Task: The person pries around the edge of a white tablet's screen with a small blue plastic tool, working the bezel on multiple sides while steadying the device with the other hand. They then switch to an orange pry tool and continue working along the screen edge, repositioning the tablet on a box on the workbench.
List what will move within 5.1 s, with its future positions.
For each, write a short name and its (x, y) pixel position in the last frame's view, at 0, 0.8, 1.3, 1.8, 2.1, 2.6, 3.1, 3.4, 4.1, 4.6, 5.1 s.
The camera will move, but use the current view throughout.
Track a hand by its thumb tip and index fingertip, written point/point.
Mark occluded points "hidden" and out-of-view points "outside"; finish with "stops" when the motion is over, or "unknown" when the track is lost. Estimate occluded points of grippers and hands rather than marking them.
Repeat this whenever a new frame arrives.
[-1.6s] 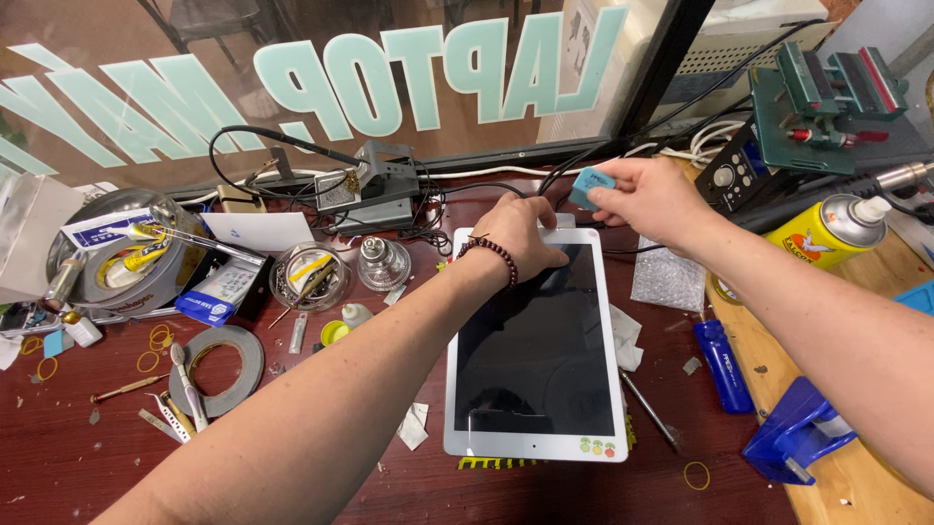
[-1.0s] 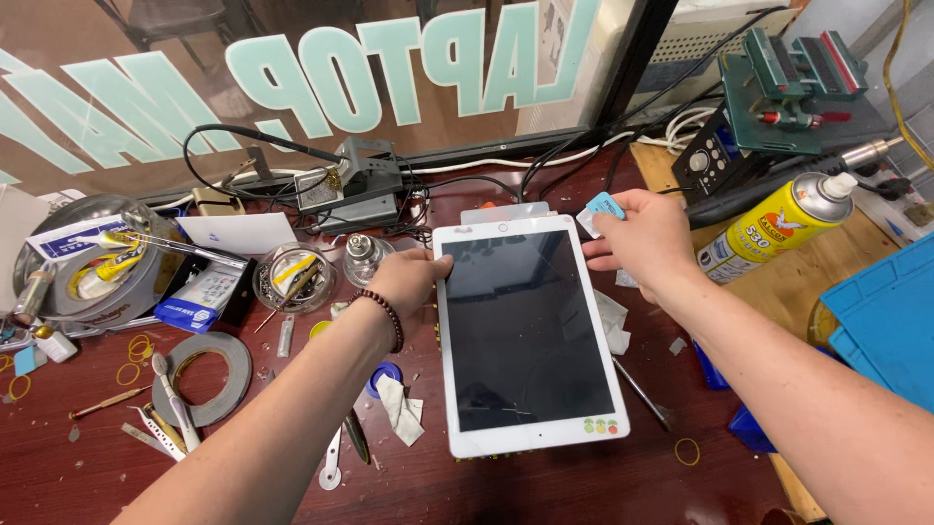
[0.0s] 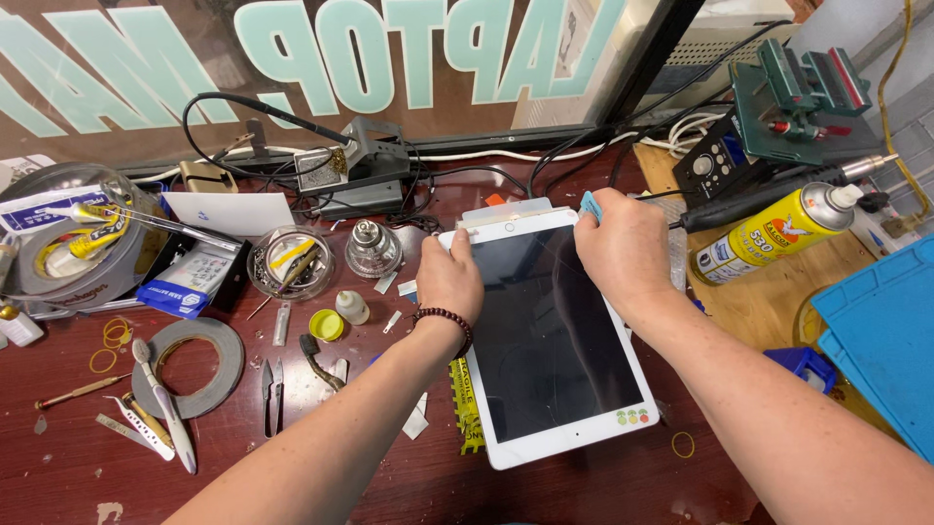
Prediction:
left hand: (461, 230)/(448, 250) (464, 230)/(452, 249) (463, 232)/(450, 252) (463, 232)/(452, 253) (462, 232)/(451, 252) (463, 232)/(452, 252) (463, 232)/(449, 252) (464, 223)/(431, 214) (554, 216)/(573, 208) stops
right hand: (591, 210)/(596, 212) (597, 210)/(597, 209) (598, 217)/(597, 217) (596, 213)/(590, 212) (597, 212)/(587, 210) (593, 204)/(581, 195) (584, 193)/(566, 190) (593, 202)/(580, 197) (604, 216)/(605, 213) (597, 220)/(605, 222) (596, 221)/(607, 222)

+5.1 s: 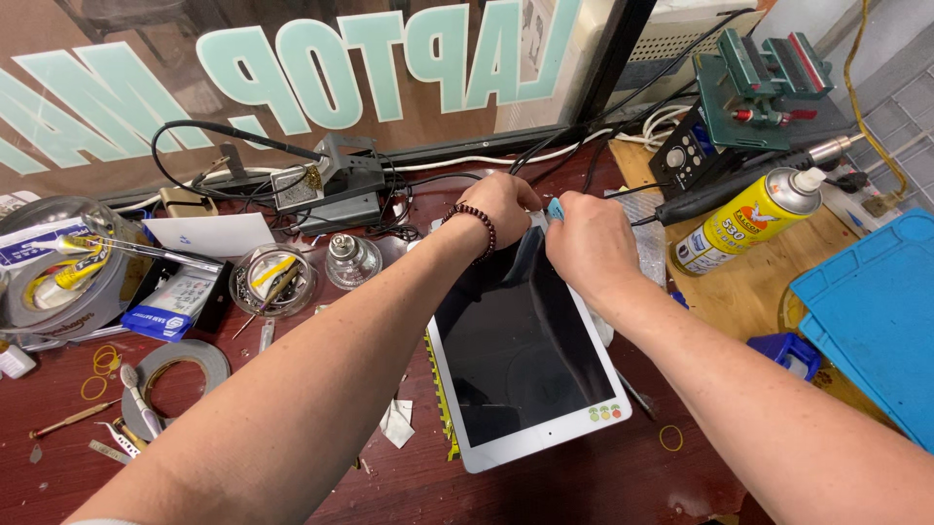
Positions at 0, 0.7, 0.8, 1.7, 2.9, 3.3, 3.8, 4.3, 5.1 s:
white tablet: (518, 341) (519, 329) (520, 326) (508, 317) (531, 333) stops
small blue pry tool: (553, 211) (566, 205) (575, 195) (320, 209) (574, 222) (575, 217) (572, 215) (552, 194) (560, 196)
left hand: (521, 221)/(537, 208) (452, 266)/(400, 251) (460, 288)/(455, 287) (455, 318)/(454, 319) (453, 284)/(454, 283) (457, 262)/(460, 261) (451, 244)/(458, 254) (453, 239)/(445, 262) (454, 239)/(446, 263)
right hand: (556, 219)/(568, 219) (561, 212)/(574, 218) (566, 199)/(571, 204) (326, 220)/(326, 205) (573, 227)/(575, 223) (573, 227)/(574, 223) (574, 227)/(575, 228) (551, 197)/(557, 201) (558, 205)/(559, 207)

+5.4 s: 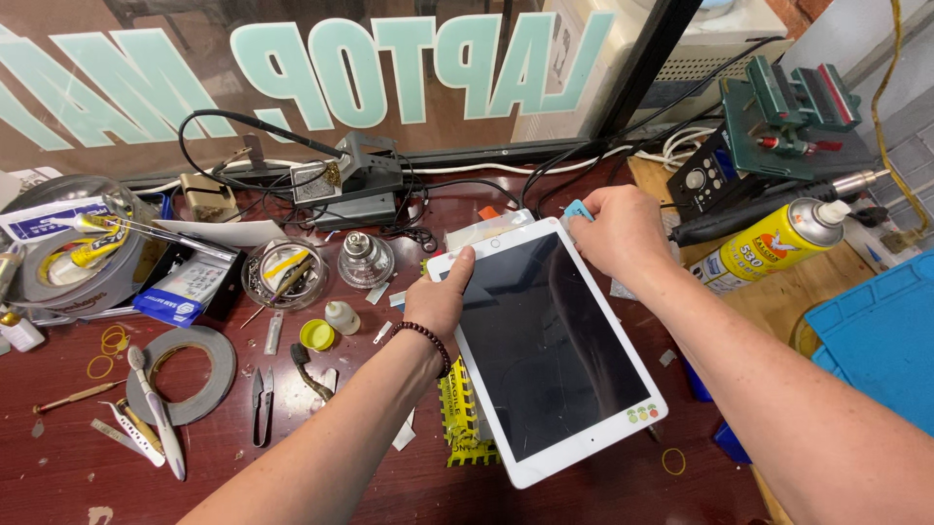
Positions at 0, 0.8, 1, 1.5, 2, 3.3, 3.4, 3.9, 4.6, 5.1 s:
left hand: (468, 249)/(464, 266) (469, 250)/(467, 269) (468, 249)/(465, 267) (469, 250)/(467, 264) (468, 251)/(462, 273) (453, 250)/(470, 281) (442, 254)/(449, 286) (404, 305)/(397, 285) (488, 225)/(502, 210) (486, 234)/(482, 225)
right hand: (572, 217)/(578, 218) (571, 222)/(578, 224) (570, 216)/(577, 217) (574, 226)/(577, 229) (578, 223)/(574, 221) (582, 223)/(570, 227) (604, 224)/(593, 229) (640, 306)/(641, 318) (612, 250)/(607, 261) (627, 263)/(624, 274)

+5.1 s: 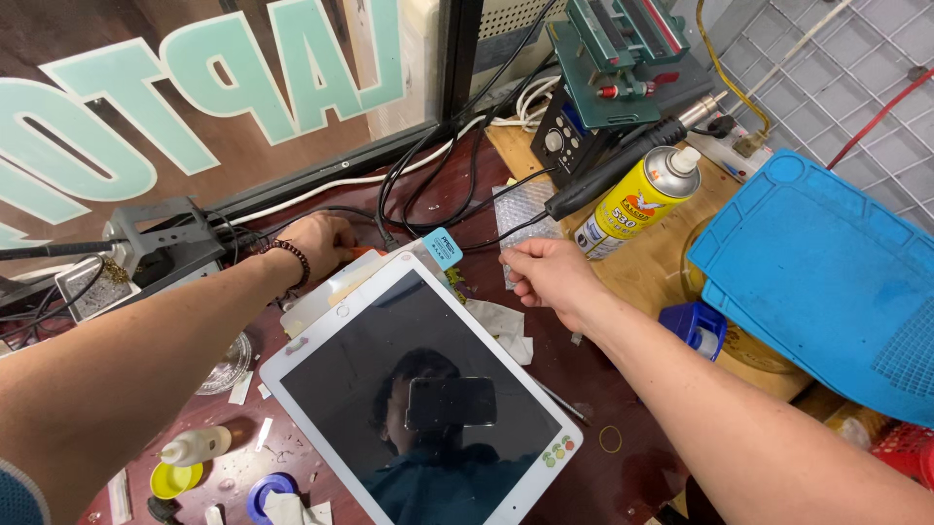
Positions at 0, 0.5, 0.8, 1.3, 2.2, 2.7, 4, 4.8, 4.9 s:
white tablet: (416, 394) (416, 394) (416, 394) (442, 396) (445, 395) (444, 393) (438, 393) stops
small blue pry tool: (441, 249) (441, 249) (441, 249) (438, 228) (434, 222) (431, 218) (304, 258) (310, 250) (310, 250)
orange pry tool: (358, 252) (453, 176) (501, 231) (463, 265) (451, 261) (451, 264) (452, 262) (499, 306) (502, 307)
left hand: (355, 260)/(348, 250) (402, 189)/(398, 179) (433, 230)/(428, 192) (430, 230)/(424, 227) (429, 227)/(418, 222) (424, 224)/(412, 218) (287, 264)/(289, 257) (446, 306)/(474, 293) (448, 304)/(474, 295)
right hand: (506, 255)/(506, 267) (439, 183)/(428, 164) (485, 243)/(479, 227) (459, 261)/(456, 267) (450, 255)/(450, 260) (447, 263)/(447, 269) (442, 254)/(440, 257) (492, 306)/(488, 304) (497, 311)/(492, 307)

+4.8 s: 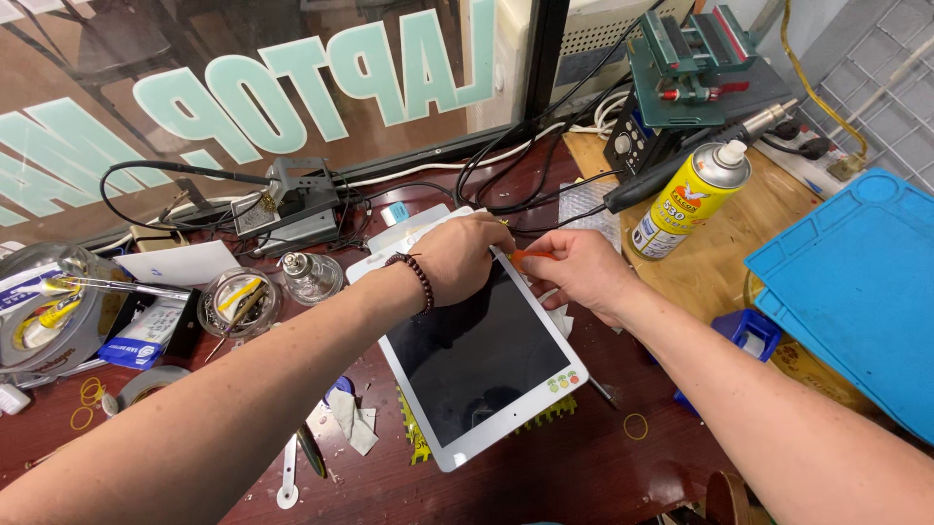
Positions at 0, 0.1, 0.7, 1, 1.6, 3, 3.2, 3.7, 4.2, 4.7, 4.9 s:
orange pry tool: (525, 258) (527, 258) (526, 263) (527, 266) (535, 283) (568, 336) (572, 340) (582, 350) (597, 348) stops
left hand: (482, 253)/(508, 249) (484, 252)/(509, 252) (491, 261)/(514, 259) (489, 256)/(512, 260) (491, 281)/(512, 275) (513, 295)/(511, 276) (512, 295)/(509, 276) (511, 295)/(511, 274) (567, 446)/(568, 313) (519, 328)/(495, 263) (381, 253)/(360, 254)
right hand: (522, 263)/(521, 264) (525, 267)/(523, 266) (527, 265)/(524, 271) (525, 269)/(524, 279) (530, 289)/(532, 295) (564, 341)/(563, 349) (568, 345)/(567, 353) (581, 353)/(583, 364) (578, 354)/(575, 362) (575, 361)/(573, 364) (575, 363)/(573, 368)

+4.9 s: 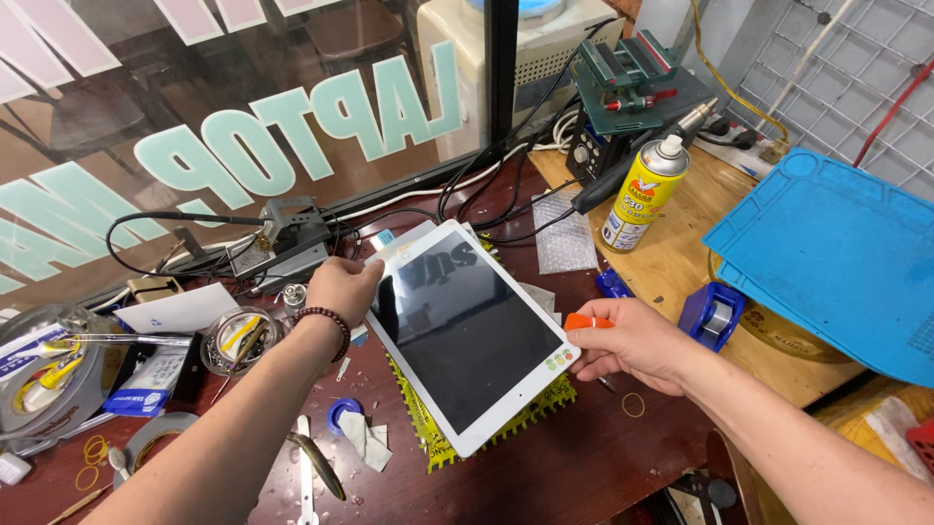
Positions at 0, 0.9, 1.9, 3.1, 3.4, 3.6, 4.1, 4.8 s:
white tablet: (464, 334) (475, 329) (487, 333) (418, 303) (406, 296) stops
orange pry tool: (584, 324) (579, 267) (618, 332) (473, 211) (471, 212) (473, 215) (472, 215) (465, 209)
left hand: (380, 263)/(360, 269) (356, 297)/(381, 304) (393, 248)/(403, 251) (316, 340)/(333, 335) (309, 298)/(308, 292) (439, 239)/(428, 229) (511, 270)/(452, 228) (512, 268)/(453, 227)
right hand: (569, 334)/(567, 339) (572, 279)/(570, 286) (600, 342)/(592, 346) (476, 229)/(479, 230) (474, 226)/(476, 229) (475, 229)/(478, 231) (471, 222)/(477, 231) (474, 218)/(474, 217)

